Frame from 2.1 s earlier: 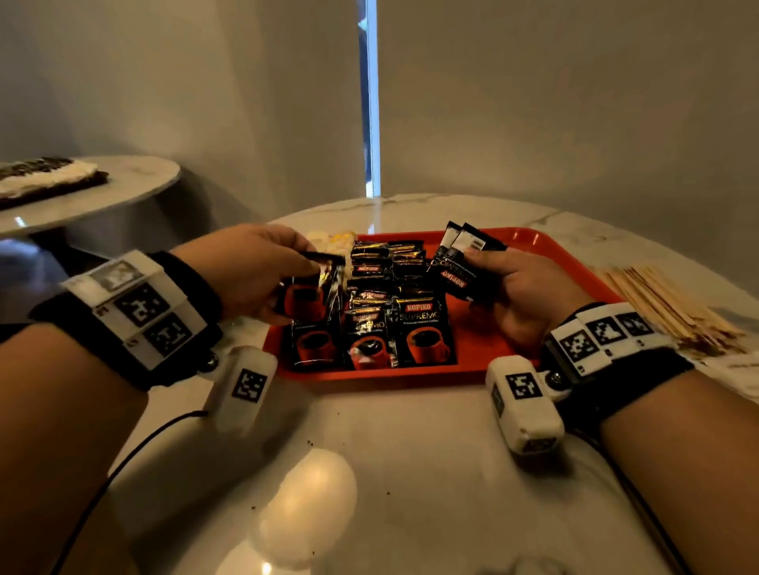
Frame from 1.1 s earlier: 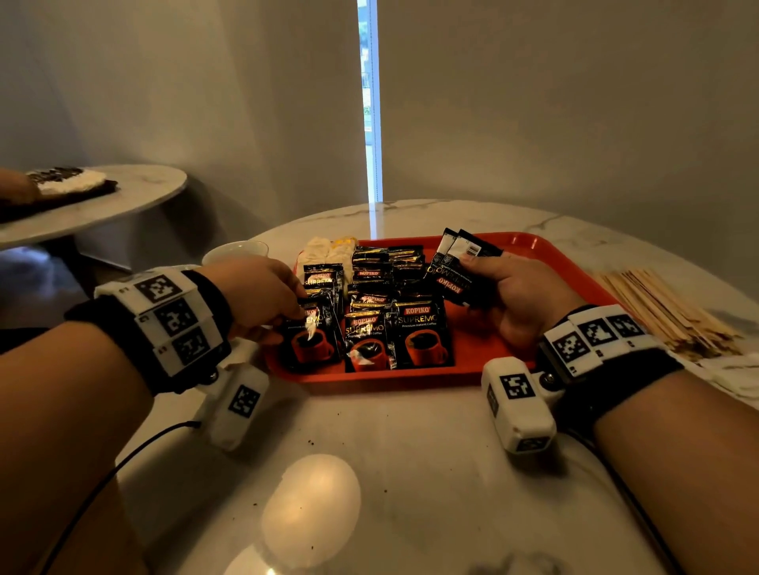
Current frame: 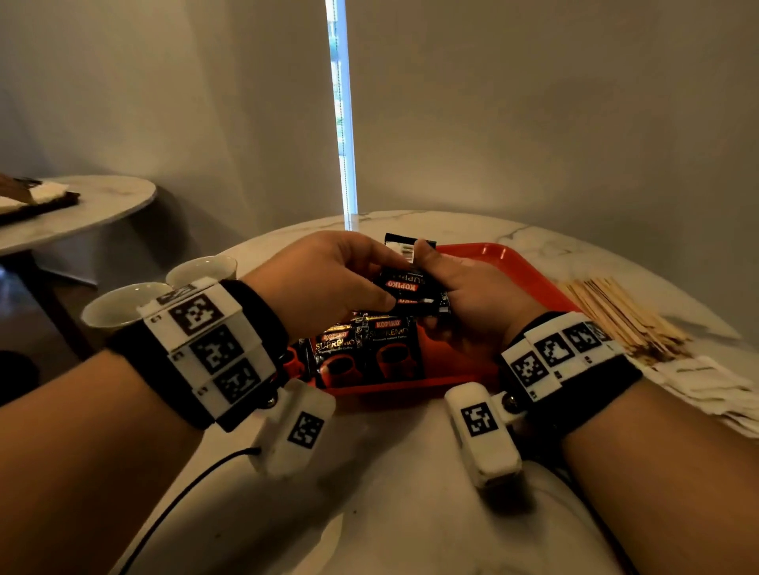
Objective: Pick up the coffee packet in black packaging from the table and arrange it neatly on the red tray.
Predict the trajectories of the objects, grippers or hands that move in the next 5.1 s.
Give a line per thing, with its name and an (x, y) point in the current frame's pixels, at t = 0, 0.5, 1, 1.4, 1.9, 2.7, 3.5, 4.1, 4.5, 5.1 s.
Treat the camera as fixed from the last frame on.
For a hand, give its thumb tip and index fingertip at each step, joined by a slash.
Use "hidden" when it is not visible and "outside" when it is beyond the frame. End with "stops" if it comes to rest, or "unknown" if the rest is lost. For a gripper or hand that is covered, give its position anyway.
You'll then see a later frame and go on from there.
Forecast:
black coffee packet: (403, 288) (362, 249) (370, 297) (297, 311) (281, 352) (292, 342) stops
black coffee packet: (415, 270) (431, 268) (408, 287) (432, 282) (431, 284) (416, 282) (396, 263) (370, 302) (361, 322) (344, 352)
left hand: (386, 305)/(407, 269) (340, 198)/(348, 224) (368, 256)/(374, 258) (283, 282)/(290, 282) (267, 321)/(276, 318) (306, 285)/(306, 287) (374, 248)/(378, 236) (349, 267)/(347, 265) (328, 228)/(330, 237) (309, 223)/(313, 229)
right hand: (416, 242)/(402, 272) (417, 245)/(412, 252) (401, 270)/(383, 266) (421, 265)/(414, 265) (417, 267)/(414, 267) (408, 267)/(409, 256) (397, 283)/(387, 252) (386, 282)/(380, 257) (384, 292)/(380, 283) (362, 317)/(350, 310)

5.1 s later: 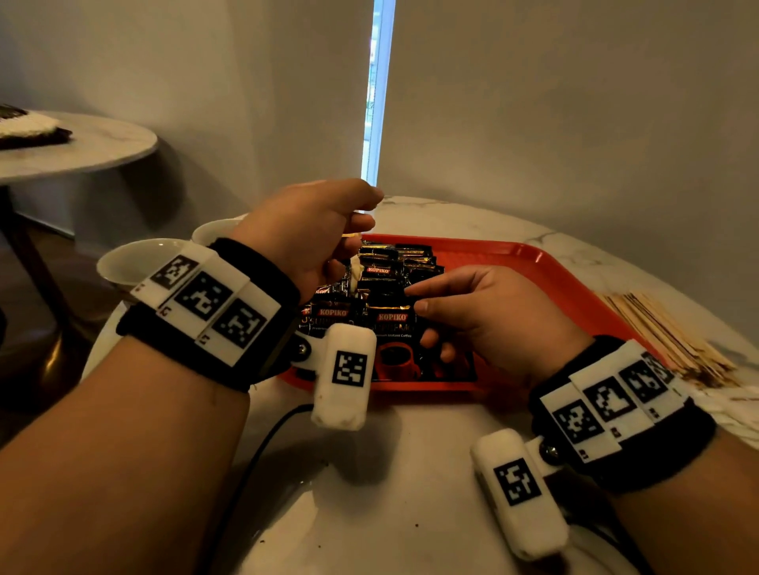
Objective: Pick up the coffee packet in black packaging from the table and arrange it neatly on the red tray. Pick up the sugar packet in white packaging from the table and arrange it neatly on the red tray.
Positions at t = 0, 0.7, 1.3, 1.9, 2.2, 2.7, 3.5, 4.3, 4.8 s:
left hand: (377, 194)/(374, 202) (351, 179)/(359, 195) (339, 165)/(351, 196) (294, 148)/(346, 174) (290, 150)/(348, 176) (282, 146)/(345, 174) (289, 147)/(353, 175) (340, 142)/(404, 173) (531, 159)/(581, 216)
right hand: (418, 306)/(407, 296) (491, 228)/(462, 262) (483, 235)/(440, 268) (480, 202)/(462, 260) (439, 197)/(438, 263) (422, 187)/(435, 246) (459, 259)/(466, 297) (528, 387)/(497, 374) (735, 417)/(694, 400)

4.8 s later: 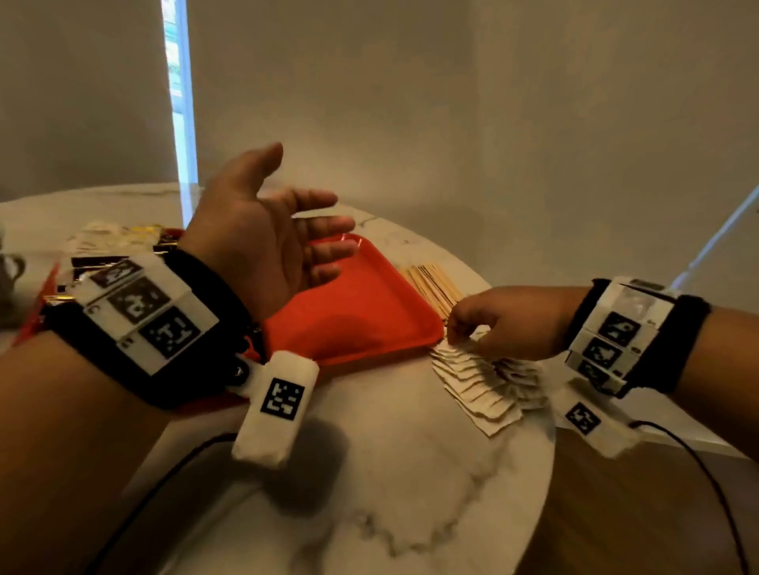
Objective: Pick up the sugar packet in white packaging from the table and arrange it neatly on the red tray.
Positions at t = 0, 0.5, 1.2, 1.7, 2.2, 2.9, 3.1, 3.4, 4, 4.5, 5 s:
stack of white sugar packets: (477, 385) (471, 391) (462, 380) (471, 385) (461, 377) (457, 373) (458, 371) (453, 372) (326, 225) (285, 238) (285, 239)
left hand: (285, 152)/(341, 204) (281, 194)/(337, 244) (280, 193)/(346, 250) (279, 194)/(346, 252) (279, 195)/(346, 254) (279, 196)/(346, 255) (281, 198)/(347, 257) (284, 203)/(346, 259) (311, 192)/(379, 226) (292, 190)/(313, 201) (303, 193)/(334, 211)
right hand: (464, 347)/(445, 341) (506, 448)/(439, 351) (474, 397)/(441, 372) (477, 426)/(461, 401) (464, 401)/(434, 369) (473, 383)/(423, 364) (474, 372)/(428, 355) (470, 374)/(430, 359) (344, 247)/(323, 175) (312, 258)/(294, 176) (289, 268)/(270, 210)

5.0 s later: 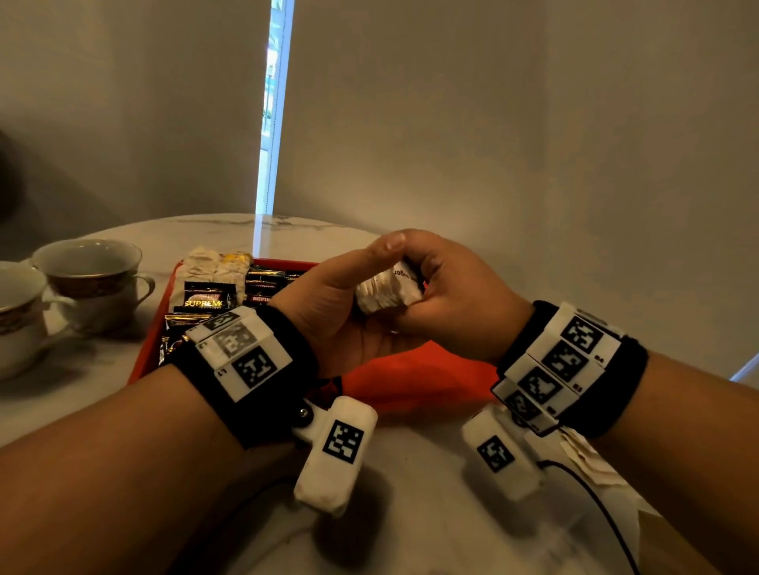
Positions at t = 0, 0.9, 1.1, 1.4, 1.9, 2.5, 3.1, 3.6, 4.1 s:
stack of white sugar packets: (389, 288) (310, 230) (319, 232) (338, 216) (310, 215) (293, 231) (284, 212) (289, 224) (298, 223)
white sugar packet: hidden hidden hidden hidden (363, 189) (327, 194) (354, 279) (345, 288) (342, 289)
left hand: (411, 249)/(434, 266) (314, 215)/(328, 206) (319, 216)/(339, 202) (350, 201)/(363, 199) (317, 205)/(335, 191) (311, 194)/(314, 204) (286, 200)/(305, 186) (294, 208)/(312, 196) (300, 204)/(320, 201)
right hand: (382, 313)/(370, 258) (378, 464)/(362, 426) (382, 474)/(352, 431) (405, 227)/(393, 245) (358, 199)/(342, 192) (332, 210)/(333, 199) (365, 287)/(351, 284) (364, 284)/(360, 287) (365, 280)/(357, 281)

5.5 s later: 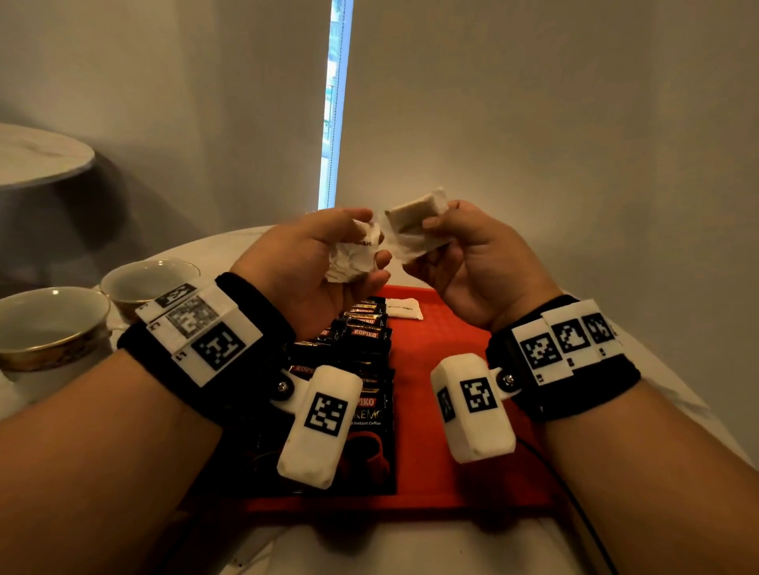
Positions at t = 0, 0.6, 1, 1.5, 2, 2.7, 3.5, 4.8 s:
white sugar packet: (415, 225) (406, 225) (396, 228) (450, 282) (442, 307) (437, 310) (440, 310) (434, 314)
left hand: (363, 230)/(381, 218) (382, 229)/(380, 229) (374, 222)/(374, 226) (355, 220)/(363, 215) (345, 223)/(364, 211) (345, 226)/(366, 211) (350, 229)/(371, 214) (363, 237)/(390, 227)
right hand: (423, 223)/(425, 217) (410, 220)/(399, 215) (417, 210)/(400, 218) (460, 291)/(458, 286) (462, 312)/(447, 304) (455, 312)/(441, 303) (453, 307)/(447, 302) (467, 291)/(462, 297)

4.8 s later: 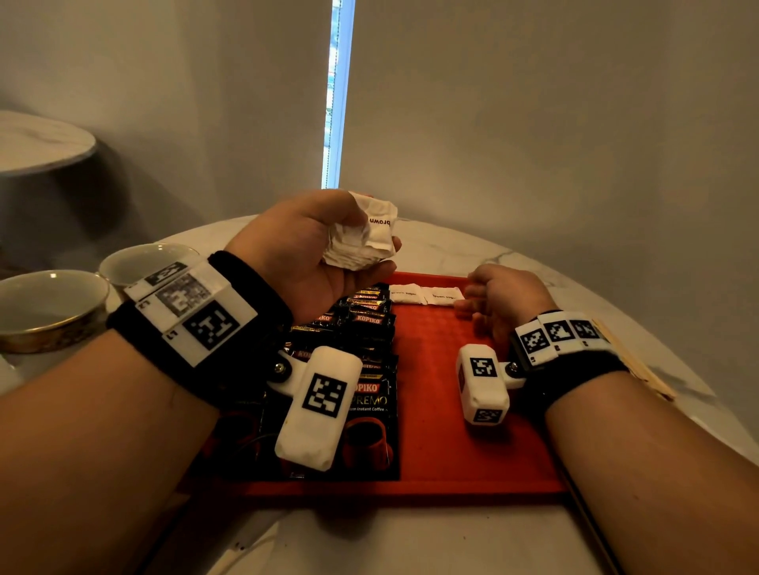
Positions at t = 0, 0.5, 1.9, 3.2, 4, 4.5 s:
stack of white sugar packets: (361, 232) (359, 240) (350, 244) (343, 234) (342, 233) (365, 232)
white sugar packet: hidden (384, 215) (395, 223) (410, 293) stops
left hand: (366, 218)/(393, 209) (380, 218)/(389, 213) (378, 192)/(384, 206) (363, 186)/(371, 199) (356, 204)/(372, 200) (363, 223)/(384, 200)
right hand: (471, 278)/(466, 284) (417, 215)/(397, 230) (424, 198)/(400, 215) (433, 305)/(416, 291) (432, 281)/(429, 283) (440, 237)/(431, 245)

